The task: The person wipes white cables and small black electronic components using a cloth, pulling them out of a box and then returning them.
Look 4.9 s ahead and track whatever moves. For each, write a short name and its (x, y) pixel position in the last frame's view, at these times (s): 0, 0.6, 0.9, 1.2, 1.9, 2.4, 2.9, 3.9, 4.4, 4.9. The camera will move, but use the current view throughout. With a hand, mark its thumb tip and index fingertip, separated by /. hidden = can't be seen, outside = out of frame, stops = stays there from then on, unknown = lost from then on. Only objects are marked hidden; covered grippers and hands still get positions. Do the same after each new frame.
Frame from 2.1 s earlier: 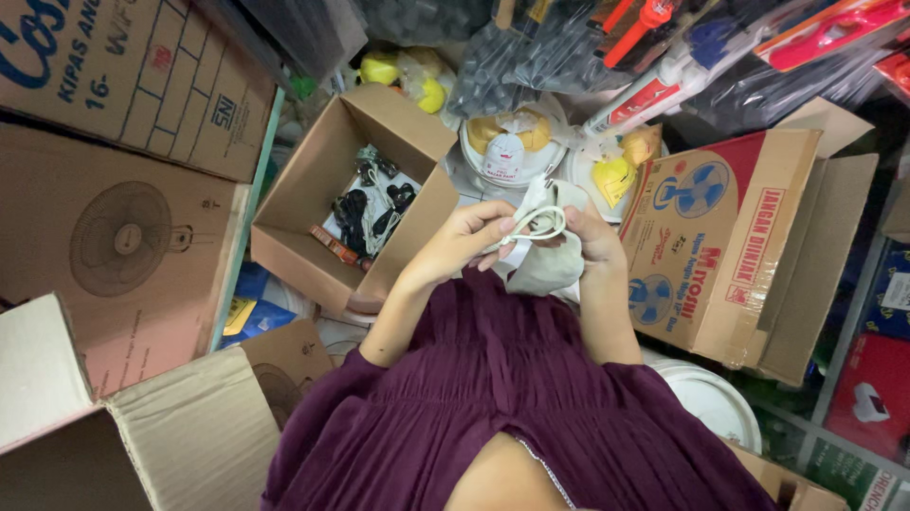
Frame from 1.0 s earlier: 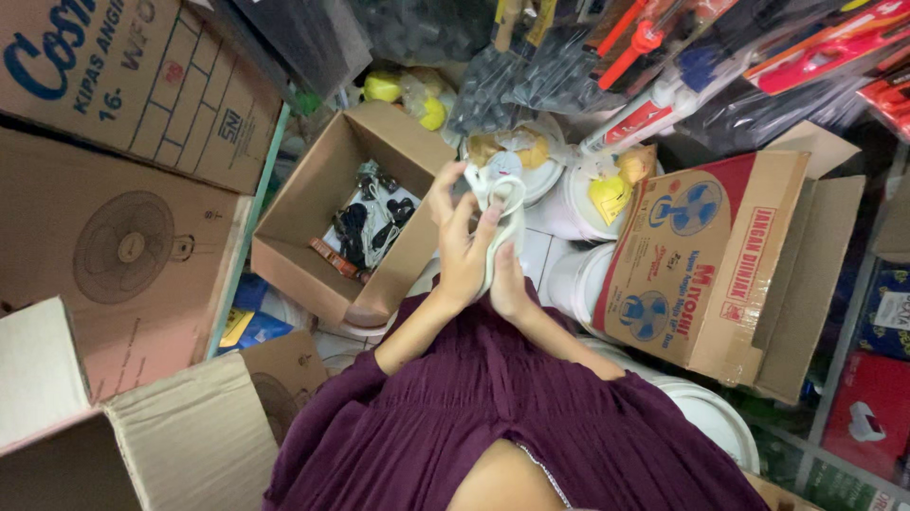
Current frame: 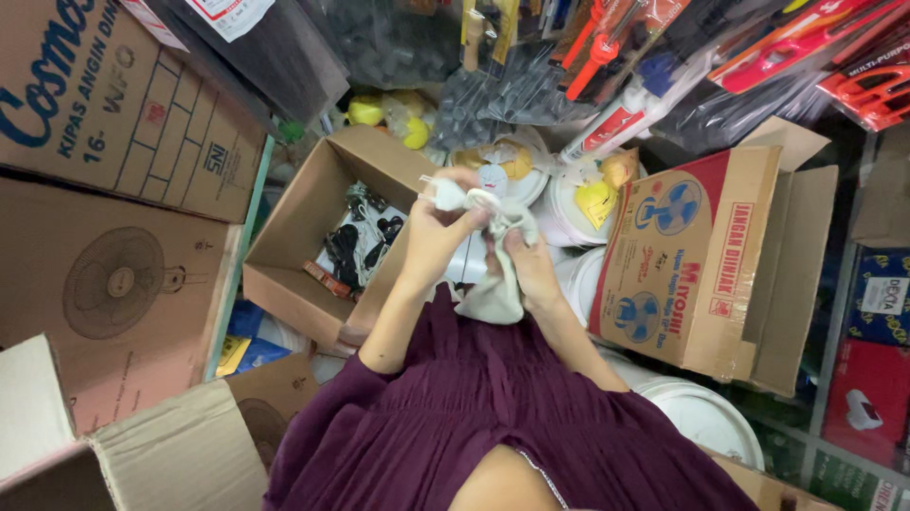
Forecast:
pale green cloth: (500, 277) (522, 265) (530, 231) (500, 274) (498, 243) (516, 199) (559, 116) outside outside outside
coiled white power cable: (469, 199) (484, 199) (479, 197) (479, 198) (494, 191) (511, 145) (602, 20) outside outside outside
left hand: (486, 212)/(471, 183) (458, 197)/(469, 187) (461, 205)/(468, 193) (464, 209)/(471, 198) (476, 200)/(481, 189) (491, 148)/(495, 138) (569, 74)/(574, 32) outside outside outside
right hand: (515, 233)/(495, 225) (567, 222)/(539, 206) (517, 225)/(514, 209) (541, 206)/(514, 222) (544, 189)/(520, 202) (508, 196)/(514, 165) (587, 77)/(575, 74) outside outside outside

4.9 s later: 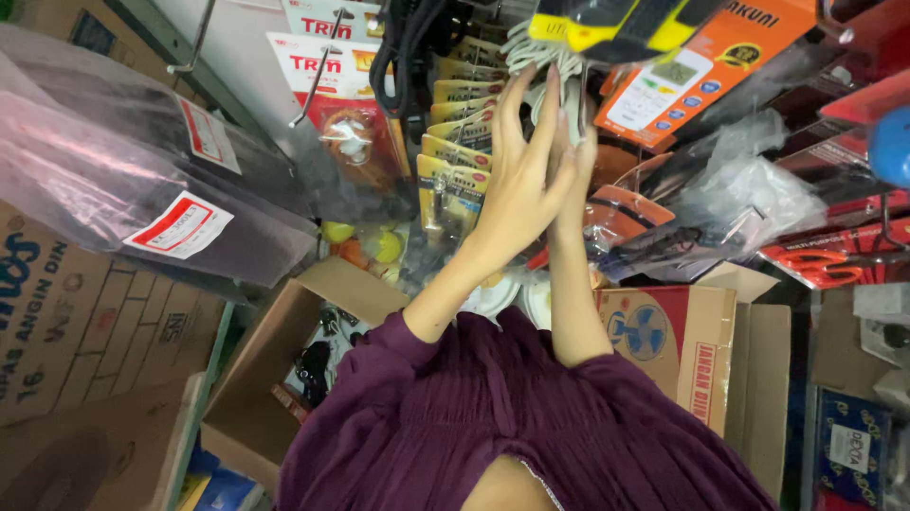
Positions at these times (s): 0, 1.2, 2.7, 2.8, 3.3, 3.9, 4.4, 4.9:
pale green cloth: (574, 111) (464, 417) (486, 414) (484, 413) (487, 413) (451, 342) (388, 447) (400, 471)
bundled white power cable: hidden hidden hidden hidden hidden (325, 408) (375, 472) (382, 489)
left hand: (569, 152)/(556, 76) (338, 418)/(332, 409) (372, 398)/(363, 389) (376, 396)/(365, 387) (372, 385)/(370, 380) (320, 424)/(314, 403) (380, 495)/(371, 467) (399, 480)/(376, 471)
right hand: (554, 122)/(567, 91) (438, 397)/(459, 385) (477, 405)/(479, 400) (475, 402)/(479, 398) (475, 401)/(482, 399) (458, 356)/(464, 321) (391, 465)/(401, 427) (404, 483)/(420, 452)

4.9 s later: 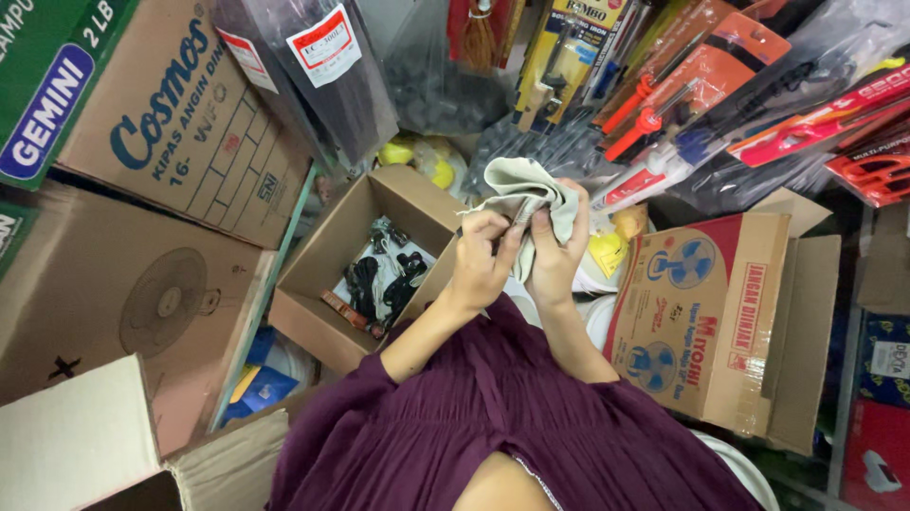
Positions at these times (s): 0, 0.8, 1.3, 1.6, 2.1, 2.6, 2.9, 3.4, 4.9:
pale green cloth: (532, 199) (517, 181) (494, 208) (510, 210) (515, 212) (548, 186) (515, 216) (518, 202) (507, 237)
bundled white power cable: (505, 227) (491, 213) (491, 196) (507, 202) (501, 228) (509, 211) (513, 211) (495, 204) (481, 202)
left hand: (517, 231)/(498, 216) (501, 214)/(491, 205) (491, 211)/(486, 206) (506, 218)/(497, 218) (511, 237)/(501, 232) (503, 223)/(492, 220) (515, 228)/(504, 228) (497, 217)/(489, 220) (483, 210)/(474, 204)
right hand: (537, 207)/(554, 184) (535, 186)/(538, 165) (501, 208)/(508, 179) (537, 193)/(532, 176) (520, 207)/(526, 197) (587, 194)/(568, 170) (532, 219)/(531, 211) (550, 212)/(542, 185) (490, 238)/(506, 222)

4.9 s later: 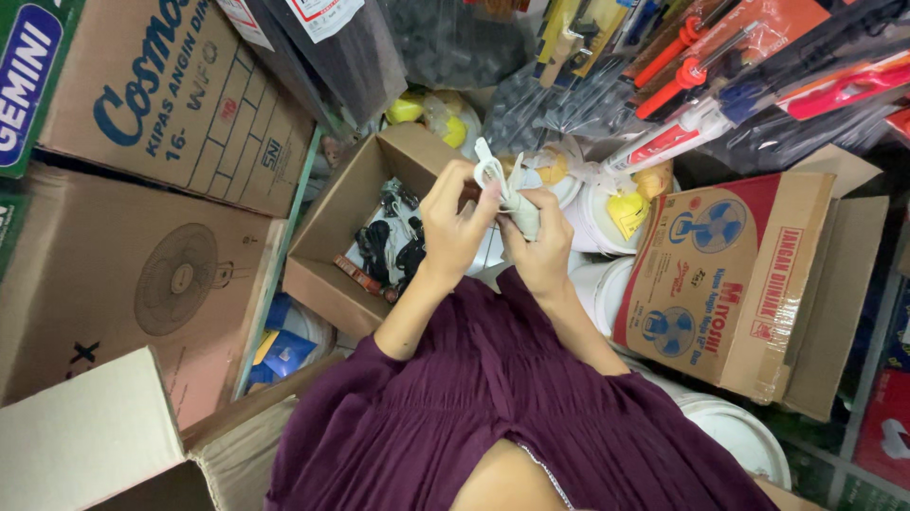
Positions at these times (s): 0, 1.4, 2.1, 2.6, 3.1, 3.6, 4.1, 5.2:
pale green cloth: (520, 213) (535, 229) (530, 256) (564, 206) (515, 221) (537, 226) (631, 174) (539, 216)
bundled white power cable: (492, 176) (510, 179) (486, 194) (461, 183) (475, 186) (471, 185) (487, 185) (507, 189)
left hand: (493, 186)/(484, 179) (513, 190)/(506, 181) (471, 180)/(472, 183) (427, 184)/(425, 182) (477, 198)/(473, 196) (452, 190)/(452, 188) (457, 185)/(464, 180) (502, 193)/(499, 162)
right hand: (502, 214)/(520, 197) (524, 209)/(525, 198) (525, 224)/(518, 219) (602, 211)/(591, 180) (498, 229)/(523, 199) (530, 217)/(538, 206) (676, 179)/(655, 154) (518, 216)/(536, 209)

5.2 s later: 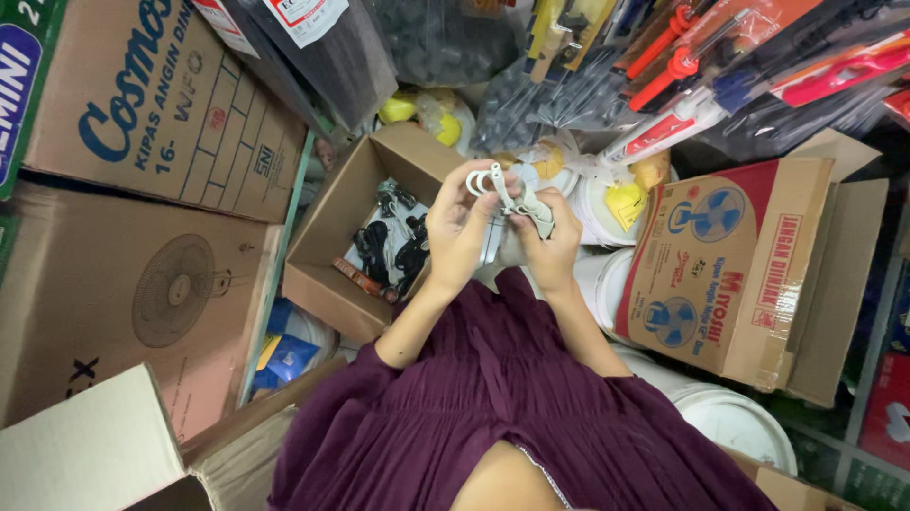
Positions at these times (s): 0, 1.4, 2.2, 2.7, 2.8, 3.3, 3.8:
pale green cloth: (532, 213) (575, 184) (541, 210) (580, 188) (596, 174) (564, 199) (629, 179)
bundled white power cable: (498, 187) (525, 189) (509, 194) (515, 211) (518, 212) (538, 207) (592, 138)
left hand: (491, 192)/(487, 161) (517, 199)/(515, 184) (504, 199)/(499, 195) (517, 202)/(508, 191) (519, 209)/(508, 198) (545, 220)/(534, 201) (587, 149)/(579, 135)
right hand: (510, 214)/(528, 206) (591, 170)/(597, 153) (517, 208)/(533, 177) (588, 177)/(603, 157) (605, 174)/(609, 146) (571, 180)/(577, 171) (655, 169)/(654, 142)

